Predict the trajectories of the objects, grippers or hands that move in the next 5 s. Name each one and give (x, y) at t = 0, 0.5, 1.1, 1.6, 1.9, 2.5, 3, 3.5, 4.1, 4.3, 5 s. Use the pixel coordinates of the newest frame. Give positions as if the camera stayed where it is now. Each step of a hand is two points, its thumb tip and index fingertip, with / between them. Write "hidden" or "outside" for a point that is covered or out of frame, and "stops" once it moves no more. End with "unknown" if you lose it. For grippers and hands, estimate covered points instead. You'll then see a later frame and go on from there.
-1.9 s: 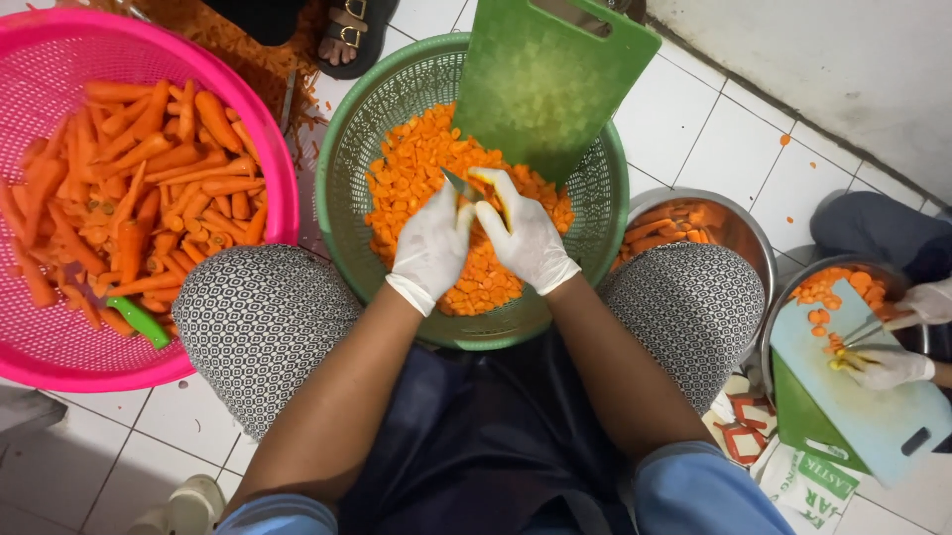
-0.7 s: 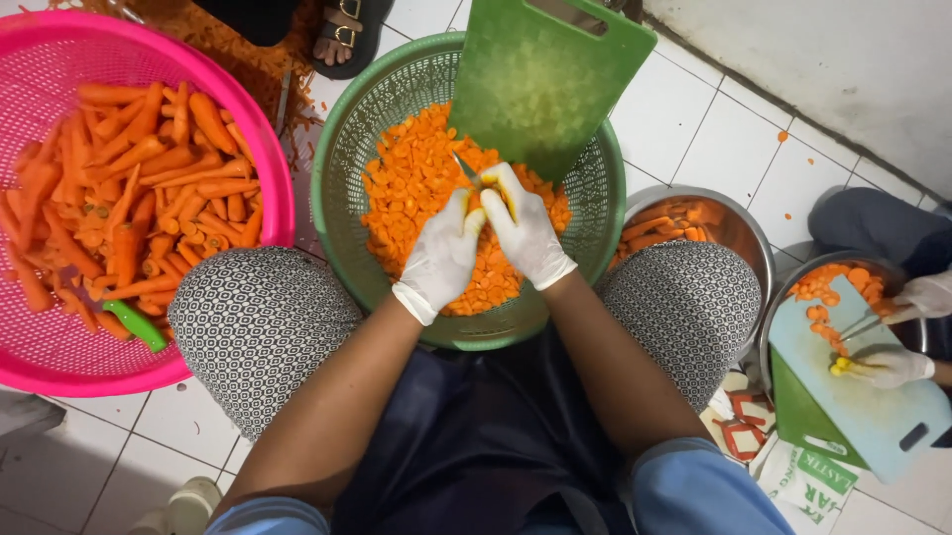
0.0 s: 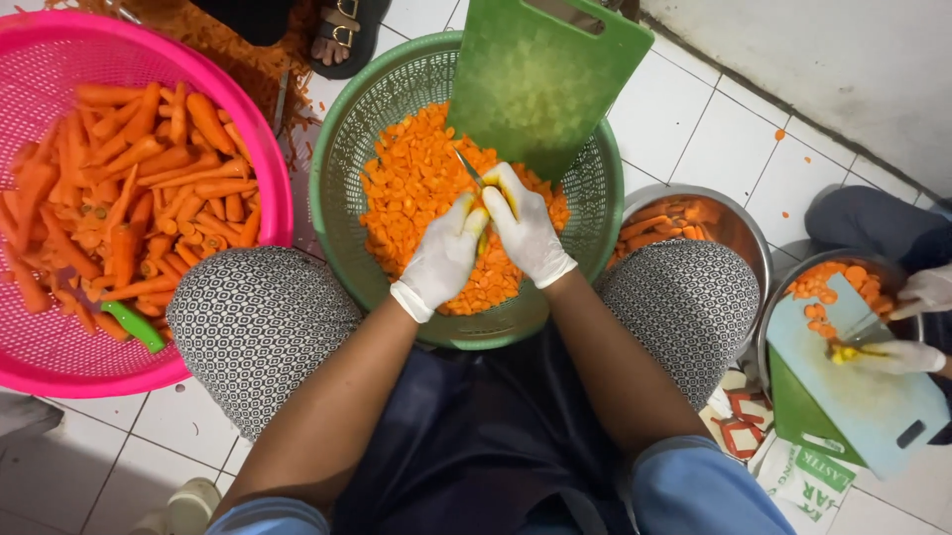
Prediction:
small kitchen knife: (474, 174) (461, 189) (459, 189) (474, 175) (457, 193) (458, 193) (475, 172) (481, 170) (458, 193) stops
left hand: (479, 211)/(482, 213) (467, 196)/(471, 206) (463, 197)/(464, 205) (485, 218)/(481, 202) (459, 205)/(463, 194) (458, 206)/(458, 192) (490, 227)/(477, 208) (490, 232)/(475, 210) (456, 205)/(461, 199) (460, 208)/(468, 201) (469, 209)/(467, 188)
right hand: (488, 190)/(479, 188) (477, 204)/(463, 167) (475, 207)/(464, 153) (484, 193)/(479, 185) (469, 209)/(460, 159) (465, 210)/(459, 156) (484, 190)/(487, 182) (489, 179)/(490, 183) (466, 209)/(461, 154) (465, 209)/(462, 156) (470, 204)/(469, 168)

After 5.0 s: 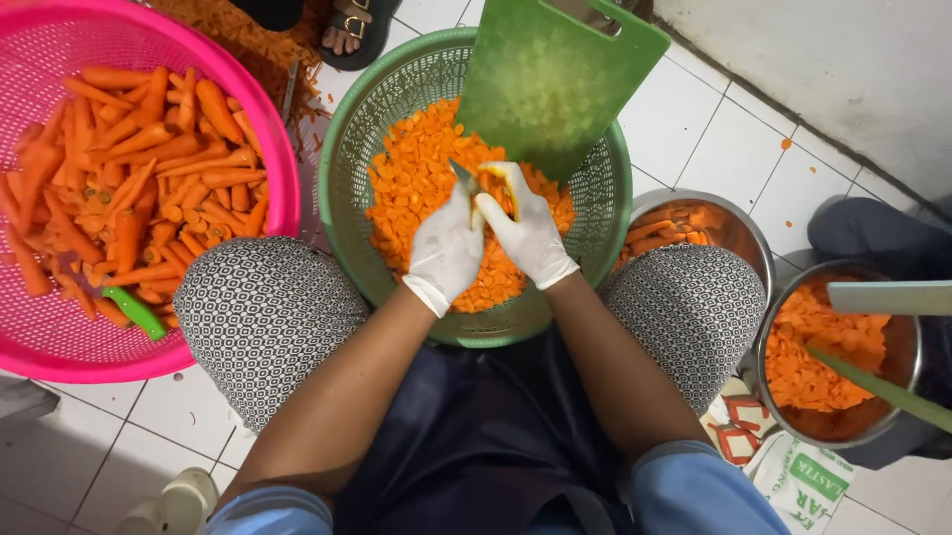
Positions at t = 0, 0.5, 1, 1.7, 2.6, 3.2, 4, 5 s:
small kitchen knife: (472, 183) (482, 174) (489, 196) (491, 215) (486, 219) (505, 150) (473, 177) (471, 184)
left hand: (480, 206)/(478, 185) (493, 221)/(481, 206) (481, 265)/(480, 240) (491, 275)/(488, 256) (496, 280)/(491, 264) (477, 192)/(477, 177) (487, 207)/(487, 184) (479, 205)/(479, 191)
right hand: (481, 201)/(482, 165) (488, 190)/(493, 186) (489, 205)/(504, 195) (499, 225)/(500, 212) (494, 216)/(493, 212) (521, 176)/(503, 147) (486, 200)/(489, 166) (483, 203)/(482, 163)

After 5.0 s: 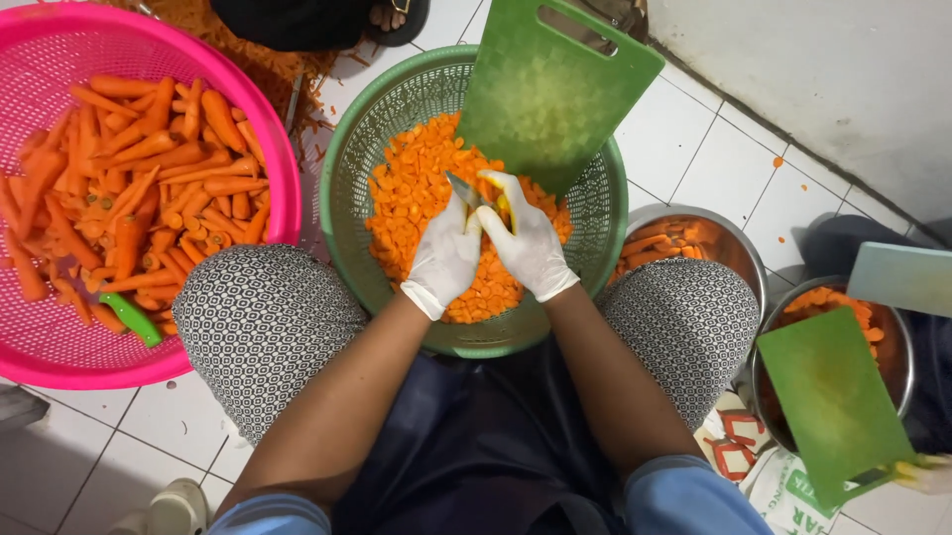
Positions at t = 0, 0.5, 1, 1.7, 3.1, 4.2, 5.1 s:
peeled carrot piece: (483, 190) (476, 188) (485, 210) (474, 202) (483, 197) (480, 198) (473, 191)
left hand: (477, 215)/(477, 201) (467, 212)/(469, 199) (494, 230)/(485, 210) (481, 215)/(470, 193) (477, 208)/(480, 197) (474, 207)/(482, 196) (467, 200)/(472, 178)

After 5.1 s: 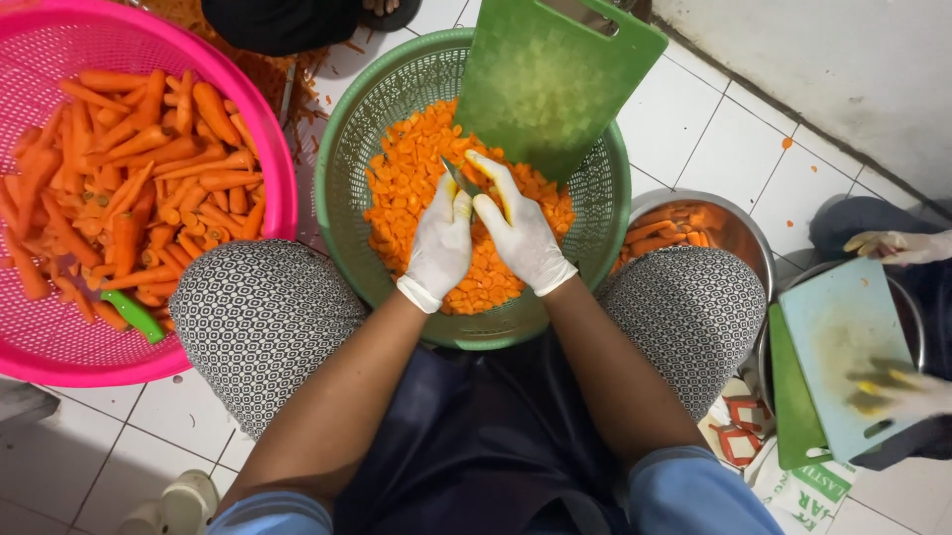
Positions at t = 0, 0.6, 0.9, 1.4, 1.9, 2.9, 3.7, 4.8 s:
small kitchen knife: (466, 183) (477, 167) (489, 165) (465, 185) (481, 169) (463, 185) (476, 172) (460, 195)
peeled carrot piece: (470, 181) (480, 191) (488, 198) (473, 189) (486, 200) (479, 189) (486, 206) (473, 192)
left hand: (464, 192)/(469, 168) (482, 201)/(482, 182) (489, 208)/(490, 187) (466, 199)/(474, 182) (489, 213)/(483, 193) (477, 210)/(474, 185) (490, 220)/(483, 198) (461, 214)/(470, 199)
right hand: (479, 200)/(470, 154) (492, 185)/(486, 174) (496, 180)/(496, 183) (477, 203)/(475, 154) (492, 189)/(490, 177) (474, 201)/(475, 173) (486, 193)/(487, 185) (466, 210)/(469, 171)

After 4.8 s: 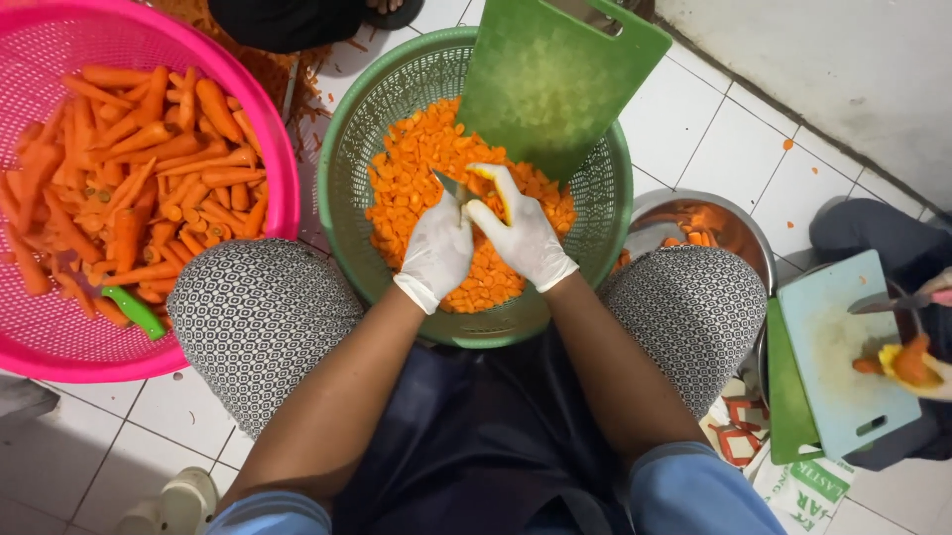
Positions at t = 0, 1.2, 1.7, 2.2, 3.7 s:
left hand: (462, 212)/(471, 196) (488, 212)/(481, 197) (483, 216)/(483, 203) (465, 210)/(469, 206) (467, 215)/(475, 189)
right hand: (468, 207)/(471, 168) (477, 200)/(485, 188) (475, 199)/(483, 184) (462, 214)/(468, 174) (476, 204)/(480, 184)

